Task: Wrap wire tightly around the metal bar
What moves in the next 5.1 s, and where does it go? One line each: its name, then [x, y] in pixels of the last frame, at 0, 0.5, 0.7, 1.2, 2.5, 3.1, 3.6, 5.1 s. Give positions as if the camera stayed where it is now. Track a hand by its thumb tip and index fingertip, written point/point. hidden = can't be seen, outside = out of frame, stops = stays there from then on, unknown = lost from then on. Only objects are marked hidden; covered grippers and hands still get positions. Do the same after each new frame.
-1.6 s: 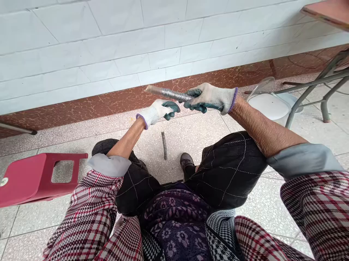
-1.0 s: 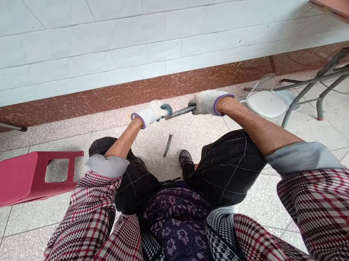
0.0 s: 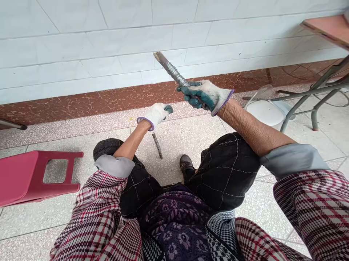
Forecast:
thick wire-wrapped metal bar: [173, 73] [165, 76] [180, 97] [175, 104] [174, 92] [177, 101] [174, 117] [145, 84]
small wire-wound rod: [158, 146] [164, 146] [161, 146] [162, 146] [154, 146] [161, 152] [158, 142] [165, 128]
left hand: [170, 114]/[173, 115] [173, 118]/[175, 119] [174, 122]/[175, 121] [172, 119]/[174, 120] [163, 99]/[164, 94] [172, 116]/[176, 116] [164, 106]/[169, 103] [152, 88]/[150, 81]
right hand: [178, 91]/[181, 92] [174, 91]/[174, 97] [186, 106]/[185, 102] [188, 115]/[186, 112] [183, 107]/[181, 101] [186, 109]/[181, 103] [187, 121]/[181, 116] [156, 99]/[154, 102]

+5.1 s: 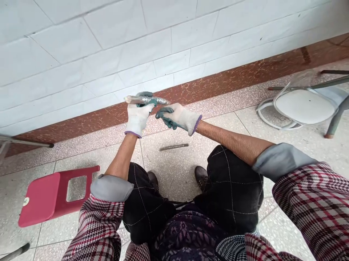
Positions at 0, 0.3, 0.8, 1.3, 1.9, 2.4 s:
thick wire-wrapped metal bar: [147, 100] [157, 112] [151, 97] [161, 104] [164, 109] [167, 107]
small wire-wound rod: [174, 146] [175, 150] [178, 152] [180, 166] [182, 162] [181, 162]
left hand: [155, 102]/[152, 96] [159, 111]/[158, 107] [151, 97]/[151, 92] [149, 97]/[152, 97] [158, 104]/[161, 103] [162, 102]/[162, 99]
right hand: [160, 115]/[158, 119] [175, 108]/[172, 110] [166, 120]/[164, 123] [170, 109]/[169, 114] [177, 107]/[178, 111] [175, 108]/[175, 113]

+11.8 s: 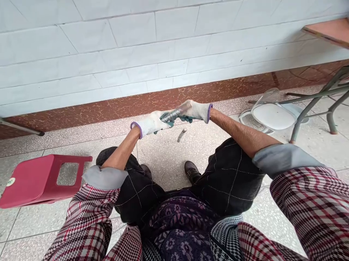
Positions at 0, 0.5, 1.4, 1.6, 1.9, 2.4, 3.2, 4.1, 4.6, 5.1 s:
thick wire-wrapped metal bar: [171, 115] [165, 113] [179, 113] [179, 101] [179, 99] [183, 96] [176, 93] [175, 100] [187, 83] hidden
small wire-wound rod: [182, 135] [181, 141] [176, 147] [184, 142] [197, 135] [180, 139] [183, 143] [178, 148] [179, 153] [172, 152]
left hand: [169, 127]/[170, 123] [164, 122]/[163, 119] [172, 118]/[174, 112] unknown
right hand: [177, 118]/[173, 120] [173, 119]/[171, 120] [187, 113]/[185, 112] [190, 111]/[192, 108] [190, 112]/[193, 108] [198, 104]/[197, 98] [190, 102]/[189, 95] [185, 118]/[185, 114] [193, 105]/[194, 103] unknown

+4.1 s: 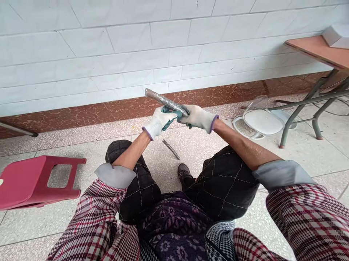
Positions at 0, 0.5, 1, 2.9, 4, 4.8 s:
thick wire-wrapped metal bar: [169, 103] [180, 87] hidden [182, 116] [178, 130] [174, 113]
small wire-wound rod: [171, 149] [172, 154] [166, 153] [157, 148] [162, 145] [165, 146]
left hand: [179, 114]/[177, 112] [177, 115]/[181, 116] [170, 128]/[175, 123] [170, 126]/[173, 123] [170, 125]/[172, 124] [173, 125]/[174, 122]
right hand: [178, 120]/[178, 117] [186, 108]/[187, 106] unknown

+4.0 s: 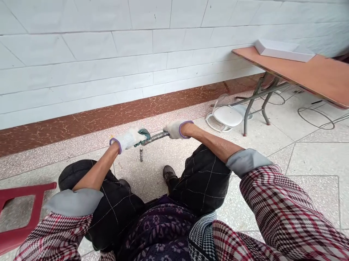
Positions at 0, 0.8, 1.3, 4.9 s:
thick wire-wrapped metal bar: [156, 136] [149, 121] [149, 125] [155, 135]
left hand: [147, 133]/[149, 131] [150, 132]/[151, 129] [146, 126]/[148, 128] unknown
right hand: [166, 135]/[166, 134] [159, 134]/[158, 131] [157, 136]/[157, 130] [164, 142]/[166, 139]

